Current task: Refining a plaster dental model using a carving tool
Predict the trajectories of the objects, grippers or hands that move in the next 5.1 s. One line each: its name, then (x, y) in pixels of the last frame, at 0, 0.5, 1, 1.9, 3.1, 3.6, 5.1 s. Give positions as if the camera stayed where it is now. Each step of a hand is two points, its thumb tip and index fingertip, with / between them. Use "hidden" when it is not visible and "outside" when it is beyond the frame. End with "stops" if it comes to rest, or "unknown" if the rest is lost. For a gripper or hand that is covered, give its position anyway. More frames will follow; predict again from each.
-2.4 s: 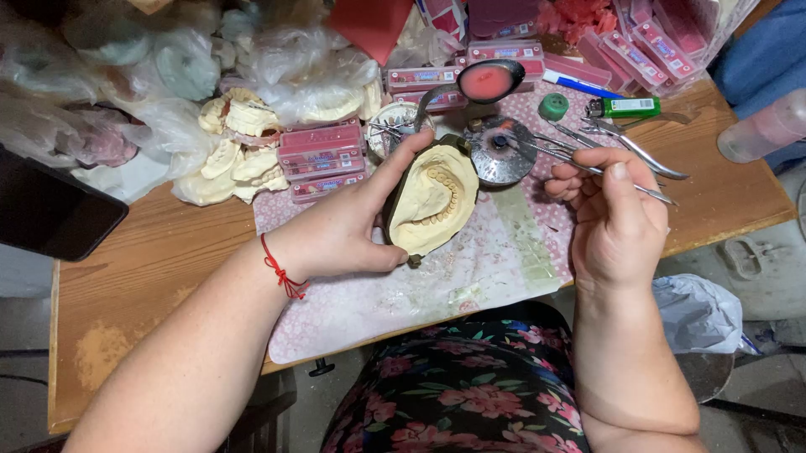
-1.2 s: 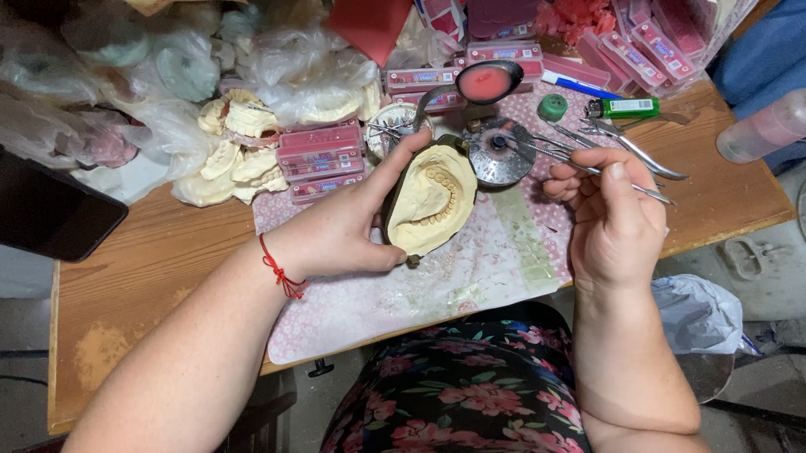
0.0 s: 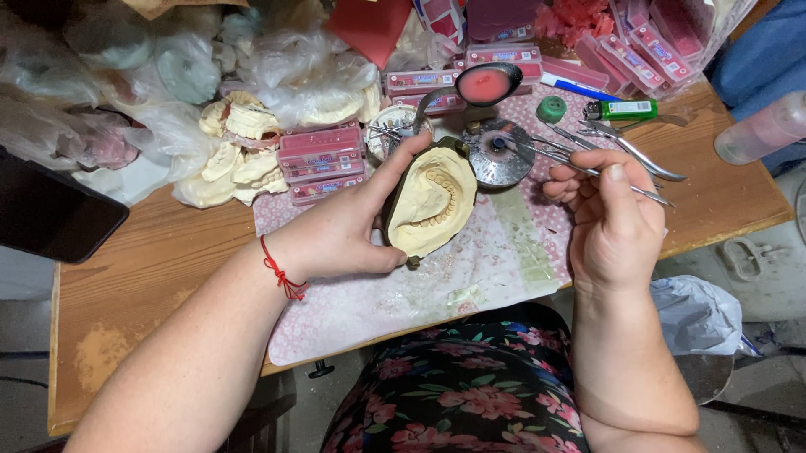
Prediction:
double-ended metal carving tool: (592, 172) (591, 172) (591, 172) (543, 257) (528, 251) (514, 235) (518, 215)
right hand: (611, 166)/(580, 160) (610, 166)/(580, 161) (610, 164)/(579, 160) (571, 268)/(548, 257) (534, 248)/(522, 253) (496, 220)/(488, 238) (504, 201)/(478, 214)

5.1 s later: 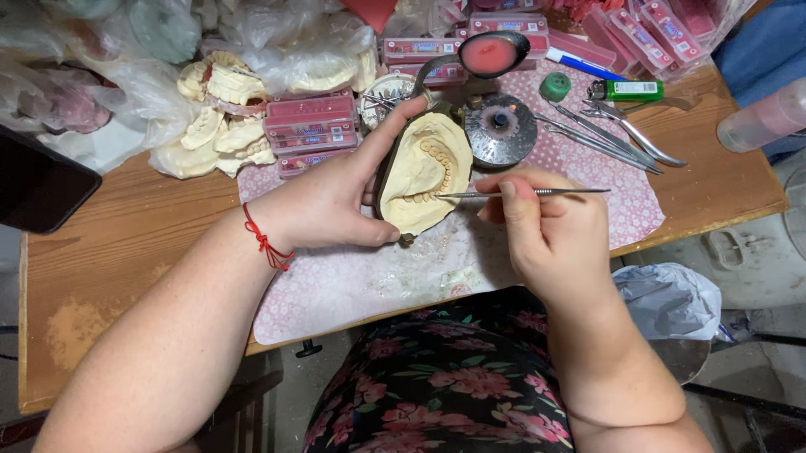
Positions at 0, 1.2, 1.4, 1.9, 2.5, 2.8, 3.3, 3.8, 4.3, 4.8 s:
double-ended metal carving tool: (523, 193) (553, 232) (564, 228) (554, 233) (605, 137) stops
right hand: (509, 177)/(480, 191) (566, 235)/(521, 229) (573, 220)/(541, 226) (544, 220)/(521, 228) (621, 126)/(598, 126) (627, 127)/(592, 127) (624, 127)/(588, 127) (628, 129)/(588, 129) (628, 129)/(591, 127) (627, 130)/(595, 130)

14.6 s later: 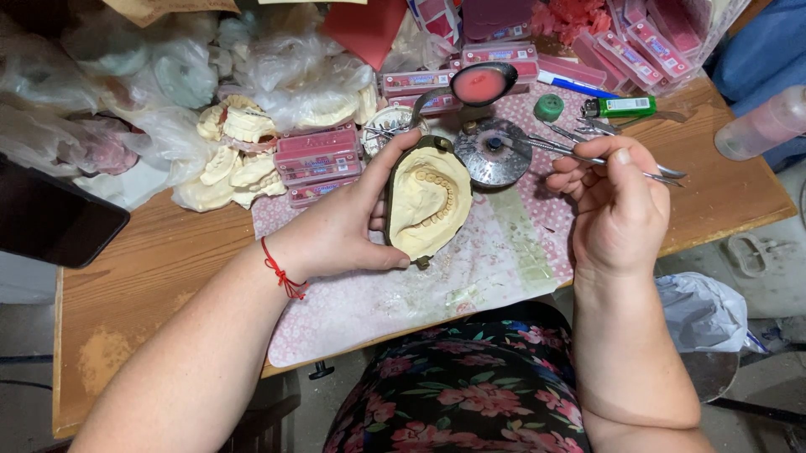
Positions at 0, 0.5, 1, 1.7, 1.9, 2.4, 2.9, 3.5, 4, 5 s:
double-ended metal carving tool: (596, 160) (595, 159) (595, 159) (591, 160) (593, 160) (596, 160) (599, 174) (528, 254) (523, 252) (498, 231)
right hand: (616, 151)/(586, 152) (617, 152)/(586, 152) (616, 151)/(584, 153) (616, 151)/(586, 152) (616, 152)/(586, 152) (617, 152)/(585, 151) (641, 171)/(595, 167) (549, 257)/(530, 250) (537, 251)/(520, 251) (483, 215)/(465, 225)

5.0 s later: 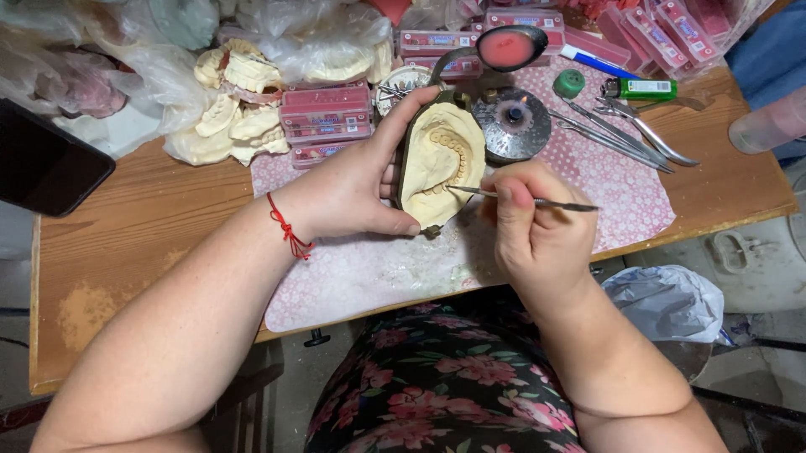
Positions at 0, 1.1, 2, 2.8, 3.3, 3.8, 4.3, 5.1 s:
double-ended metal carving tool: (523, 199) (535, 171) (536, 232) (567, 227) (567, 230) (573, 227) (576, 206) (620, 132)
right hand: (511, 179)/(486, 192) (521, 157)/(496, 178) (537, 239)/(494, 217) (564, 227)/(528, 217) (574, 230)/(544, 228) (570, 213)/(540, 221) (559, 187)/(539, 202) (642, 122)/(617, 125)

